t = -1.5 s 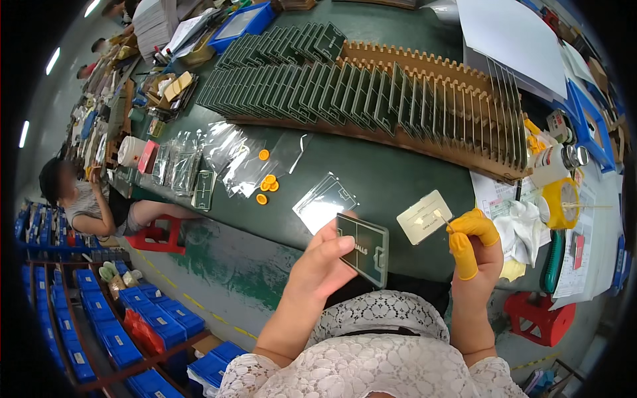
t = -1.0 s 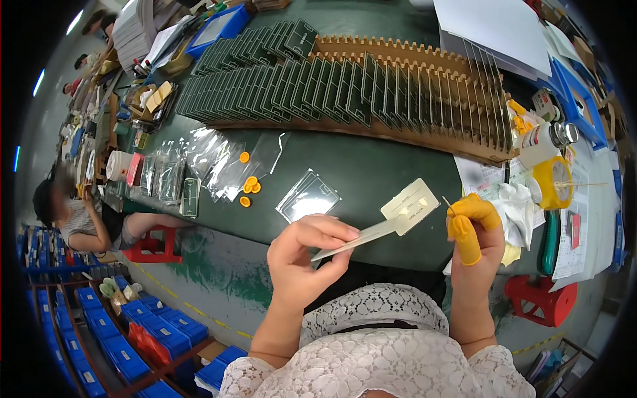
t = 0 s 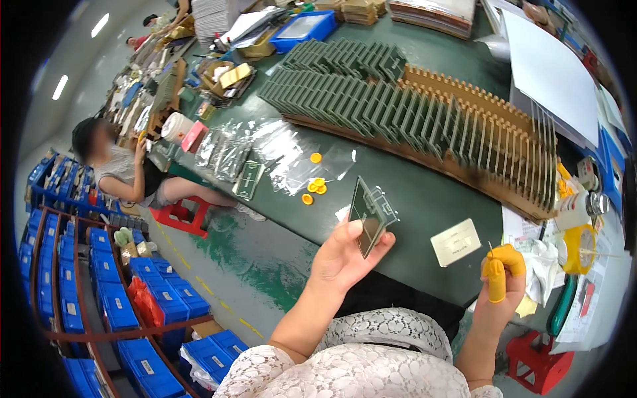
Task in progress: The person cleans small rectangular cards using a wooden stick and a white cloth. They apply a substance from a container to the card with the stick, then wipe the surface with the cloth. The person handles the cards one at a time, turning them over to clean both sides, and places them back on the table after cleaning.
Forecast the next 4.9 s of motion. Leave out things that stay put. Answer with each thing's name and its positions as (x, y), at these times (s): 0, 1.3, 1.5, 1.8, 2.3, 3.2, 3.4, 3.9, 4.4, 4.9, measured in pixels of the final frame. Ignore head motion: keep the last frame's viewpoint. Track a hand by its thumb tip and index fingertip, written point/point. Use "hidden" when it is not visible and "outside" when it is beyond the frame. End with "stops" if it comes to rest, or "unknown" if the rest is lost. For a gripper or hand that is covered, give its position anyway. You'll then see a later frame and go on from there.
green and cream printed card: (367, 216) (389, 249) (396, 243) (403, 241) (418, 248) (413, 244) (412, 247) (419, 250) stops
thin wooden stick: (491, 250) (460, 255) (458, 255) (456, 254) (454, 269) (454, 270) (454, 272) (443, 274) (437, 272) (435, 271)
left hand: (359, 225)/(358, 215) (381, 256)/(373, 245) (390, 246)/(381, 231) (393, 246)/(387, 236) (403, 257)/(409, 254) (401, 253)/(409, 247) (407, 254)/(405, 241) (407, 263)/(411, 259) (407, 268)/(410, 259) (407, 268)/(410, 260)
right hand: (491, 264)/(494, 256) (467, 268)/(475, 260) (463, 267)/(471, 259) (463, 266)/(470, 258) (457, 280)/(469, 270) (455, 282)/(467, 271) (457, 284)/(470, 273) (447, 290)/(460, 275) (443, 288)/(456, 273) (442, 287)/(455, 272)

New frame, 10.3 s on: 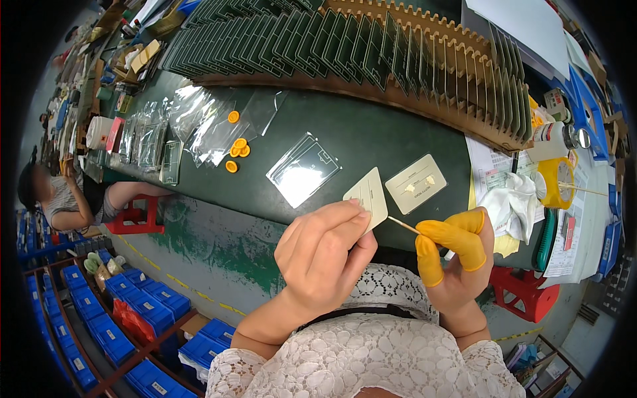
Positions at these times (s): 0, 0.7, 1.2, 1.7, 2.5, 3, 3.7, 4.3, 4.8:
green and cream printed card: (366, 201) (365, 200) (367, 198) (363, 196) (380, 190) stops
thin wooden stick: (403, 225) (405, 225) (421, 218) (424, 197) (403, 236) (388, 234) (389, 231) (387, 232) (391, 228)
left hand: (355, 225)/(360, 217) (357, 225)/(362, 215) (352, 222)/(356, 212) (347, 213)/(333, 210) (362, 219)/(356, 213) (357, 219)/(355, 218) (359, 218)/(355, 219) (356, 219)/(354, 218) (361, 224)/(354, 217)
right hand: (411, 242)/(425, 226) (413, 242)/(425, 224) (424, 232)/(436, 216) (433, 209)/(441, 202) (413, 246)/(425, 229) (402, 248)/(413, 230) stops

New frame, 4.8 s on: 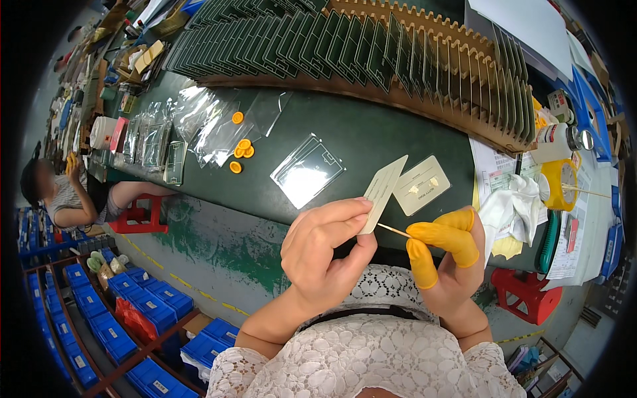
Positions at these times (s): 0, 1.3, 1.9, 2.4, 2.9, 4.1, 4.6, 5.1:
green and cream printed card: (382, 193) (372, 195) (370, 195) (368, 195) (366, 195) (305, 196) (314, 193) (308, 190)
thin wooden stick: (394, 230) (399, 230) (394, 229) (389, 234) (387, 233) (432, 206) (421, 200) (432, 208)
left hand: (365, 225)/(358, 218) (360, 225)/(358, 215) (360, 224)/(360, 215) (360, 225)/(362, 214) (357, 224)/(359, 214) (282, 188)/(286, 166) (292, 181)/(294, 172) (287, 182)/(287, 169)
right hand: (403, 246)/(417, 227) (407, 245)/(420, 227) (402, 245)/(417, 227) (399, 250)/(412, 233) (399, 251)/(406, 236) (437, 220)/(449, 211) (428, 214)/(438, 206) (461, 229)/(475, 221)

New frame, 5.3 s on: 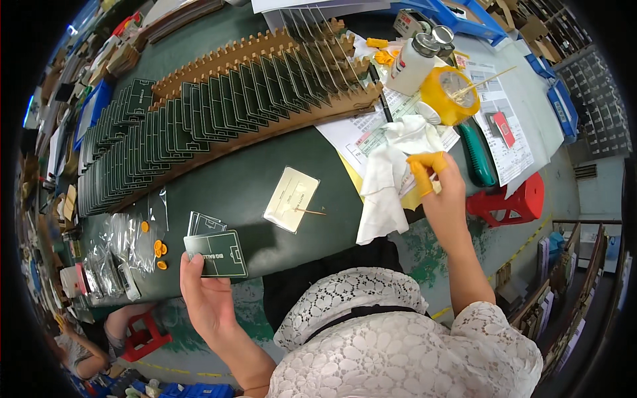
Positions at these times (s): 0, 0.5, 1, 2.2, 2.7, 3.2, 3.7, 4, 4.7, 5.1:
green and cream printed card: (216, 255) (219, 261) (229, 249) (246, 248) (264, 248) (278, 248) (297, 266) (307, 285) (296, 283) (295, 286)
white wiping cloth: (386, 187) (401, 183) (402, 194) (471, 155) (415, 74) (446, 60) (455, 79) (476, 101) (410, 135) (347, 208)
left hand: (192, 259)/(192, 245) (199, 263)/(196, 246) (208, 250)/(206, 231) (225, 247)/(220, 238) (242, 247)/(241, 236) (260, 244)/(258, 234) (279, 260)/(275, 251) (290, 281)/(282, 272) (277, 280)/(267, 278) (286, 280)/(274, 275)
right hand: (410, 175)/(416, 165) (430, 161)/(427, 149) (437, 204)/(434, 198) (497, 132)/(483, 110) (454, 62)/(439, 42) (469, 62)/(454, 37) (468, 118)/(450, 80) (481, 138)/(470, 102) (421, 138)/(394, 112) (373, 204)/(352, 194)

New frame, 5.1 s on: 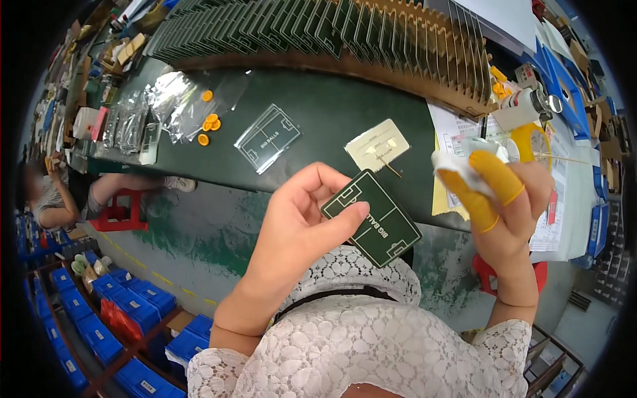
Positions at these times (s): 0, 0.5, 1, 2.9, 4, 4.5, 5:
green and cream printed card: (371, 218) (380, 219) (383, 220) (357, 199) (384, 207) (398, 228) (412, 246)
white wiping cloth: (465, 171) (422, 193) (407, 180) (535, 151) (512, 153) (513, 158) (498, 177)
left hand: (366, 207)/(355, 196) (376, 213)/(366, 191) (382, 212)/(370, 188) (341, 184)/(335, 175) (369, 198)/(374, 174) (377, 226)/(386, 208) (403, 258)/(409, 233)
right hand: (464, 188)/(467, 165) (422, 207)/(436, 195) (420, 200)/(411, 180) (555, 135)/(558, 123) (546, 150)/(545, 123) (538, 159)/(538, 130) (509, 203)/(509, 186)

